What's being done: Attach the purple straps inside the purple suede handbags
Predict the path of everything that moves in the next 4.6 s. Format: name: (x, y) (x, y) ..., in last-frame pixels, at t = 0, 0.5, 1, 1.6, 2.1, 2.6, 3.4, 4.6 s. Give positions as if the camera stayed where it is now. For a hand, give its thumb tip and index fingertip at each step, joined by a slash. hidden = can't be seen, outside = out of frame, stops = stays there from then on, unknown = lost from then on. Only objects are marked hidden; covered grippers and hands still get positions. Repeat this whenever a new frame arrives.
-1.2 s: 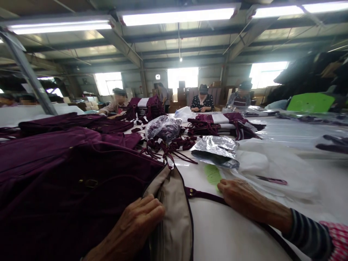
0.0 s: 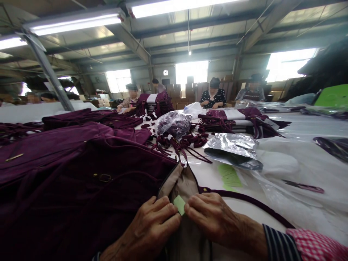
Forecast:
purple suede handbag with beige lining: (111, 203) (112, 202) (112, 203) (114, 202) (114, 203) (113, 203) (113, 205) (123, 210)
left hand: (178, 223)/(178, 227) (175, 218)/(176, 228) (179, 223)/(174, 234) (176, 219)/(173, 231) (178, 219)/(173, 232) (179, 221)/(175, 232) (183, 227)/(182, 230) (182, 225)/(182, 235)
right hand: (190, 213)/(190, 219) (185, 212)/(187, 219) (187, 219)/(179, 214) (186, 215)/(186, 215) (184, 217)/(180, 215) (184, 212)/(181, 218) unknown

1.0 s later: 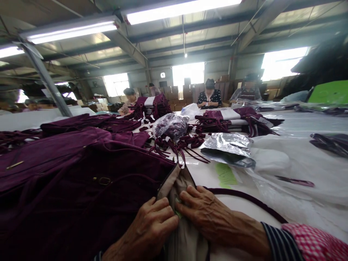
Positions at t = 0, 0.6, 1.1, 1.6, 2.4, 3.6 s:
purple suede handbag with beige lining: (111, 204) (113, 203) (113, 205) (112, 205) (112, 206) (122, 210)
left hand: (176, 221)/(172, 232) (174, 217)/(170, 228) (175, 217)/(171, 229) (176, 218)/(173, 229) (179, 224)/(179, 228) (178, 222)/(179, 232)
right hand: (185, 217)/(177, 213) (183, 214)/(183, 213) (181, 215)/(177, 213) (181, 210)/(179, 216) unknown

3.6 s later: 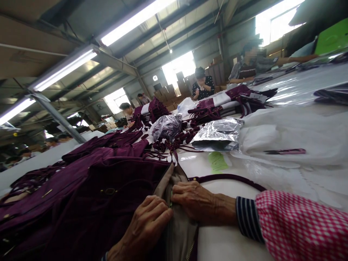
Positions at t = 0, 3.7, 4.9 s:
purple suede handbag with beige lining: (120, 212) (150, 184) (135, 190)
left hand: (168, 213)/(171, 221) (173, 186)/(176, 192) (170, 185)/(175, 192)
right hand: (181, 205)/(180, 208) (265, 172)/(275, 176) (262, 179)/(281, 188)

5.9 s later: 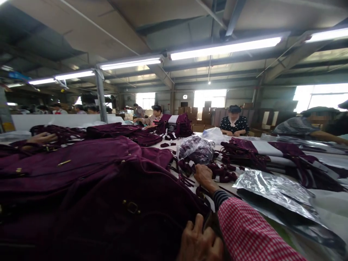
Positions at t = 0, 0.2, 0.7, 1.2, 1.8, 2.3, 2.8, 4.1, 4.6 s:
purple suede handbag with beige lining: (128, 217) (129, 220) (141, 245) (152, 246) (157, 257) (155, 255) (134, 259) outside outside
folded purple strap with white band and clasps: (189, 169) (203, 168) outside outside outside outside outside outside outside
left hand: (211, 242)/(215, 247) (211, 244)/(215, 248) (217, 249)/(217, 260) (219, 250)/(215, 259) (220, 252)/(214, 258) (219, 252)/(214, 258) (215, 244)/(213, 253) (207, 236)/(208, 246) (208, 237)/(209, 248)
right hand: (193, 172)/(196, 171) (206, 167)/(207, 169) outside outside unknown

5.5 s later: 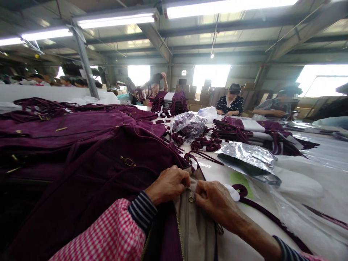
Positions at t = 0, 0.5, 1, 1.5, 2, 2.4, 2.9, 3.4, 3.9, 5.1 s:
purple suede handbag with beige lining: (122, 192) (122, 191) (122, 192) (139, 186) (144, 180) (143, 179) (143, 179) (142, 178) stops
folded purple strap with white band and clasps: (232, 196) (232, 196) (233, 198) (230, 196) (217, 198) (213, 193) (215, 196) (225, 197) stops
left hand: (183, 186)/(190, 187) (185, 188)/(188, 190) (188, 189)/(187, 190) (192, 188)/(192, 188) (194, 184)/(193, 179) (196, 185)/(194, 187) (197, 183)/(192, 187) (197, 181)/(193, 185) stops
right hand: (199, 195)/(200, 200) (197, 196)/(199, 201) (196, 191)/(195, 192) (195, 187)/(196, 192) (210, 190)/(207, 194) (214, 168)/(217, 173) (207, 171)/(209, 173) (200, 179)/(199, 184) (198, 183)/(198, 189) (199, 182)/(198, 186)

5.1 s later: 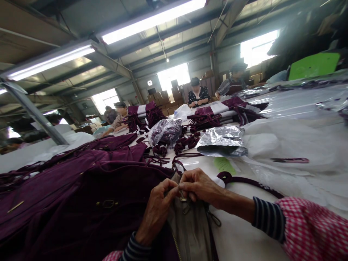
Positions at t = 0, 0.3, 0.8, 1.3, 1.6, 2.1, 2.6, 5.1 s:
purple suede handbag with beige lining: (121, 215) (121, 215) (121, 216) (121, 216) (121, 217) (121, 208) (118, 230) (129, 209)
folded purple strap with white band and clasps: (213, 186) (214, 185) (214, 185) (215, 185) (216, 185) (209, 192) (215, 194) hidden
left hand: (181, 186)/(180, 193) (181, 187)/(179, 195) (180, 191)/(181, 195) (180, 192)/(181, 198) (181, 196)/(182, 201) (173, 197)/(176, 181) (164, 211)/(168, 193) (176, 152)/(174, 152)
right hand: (181, 188)/(182, 192) (180, 189)/(183, 192) (181, 189)/(182, 190) (183, 192)/(185, 192) (184, 196)/(186, 196) (225, 194)/(214, 188) (231, 201)/(229, 197) (184, 164)/(184, 164)

